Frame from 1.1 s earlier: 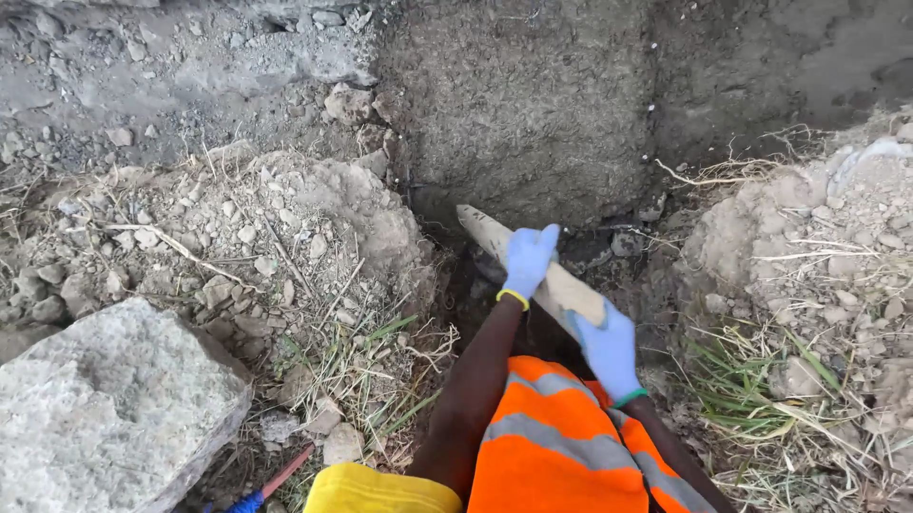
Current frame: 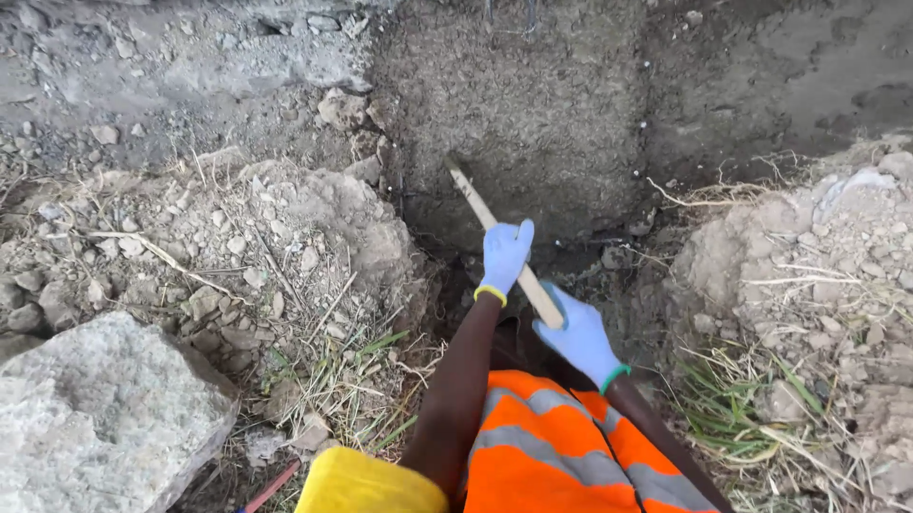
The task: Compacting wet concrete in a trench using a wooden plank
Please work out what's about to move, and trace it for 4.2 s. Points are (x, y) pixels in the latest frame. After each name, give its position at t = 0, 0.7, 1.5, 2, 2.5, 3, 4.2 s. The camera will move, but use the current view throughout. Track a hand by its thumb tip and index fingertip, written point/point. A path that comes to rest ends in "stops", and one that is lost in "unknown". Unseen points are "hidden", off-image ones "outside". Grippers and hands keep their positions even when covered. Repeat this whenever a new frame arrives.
wooden plank: (504, 242) (485, 285) (587, 243) (617, 271) (632, 284) (633, 165) (635, 258)
left hand: (531, 219)/(525, 255) (494, 255)/(496, 282) (612, 249)/(590, 252) (654, 297)/(626, 295) (672, 291)/(636, 299) (642, 203)/(651, 163) (639, 290)/(652, 287)
right hand: (536, 323)/(543, 283) (520, 334)/(517, 306) (591, 307)/(600, 278) (621, 349)/(639, 329) (637, 351)/(659, 326) (653, 214)/(657, 182) (662, 334)/(652, 299)

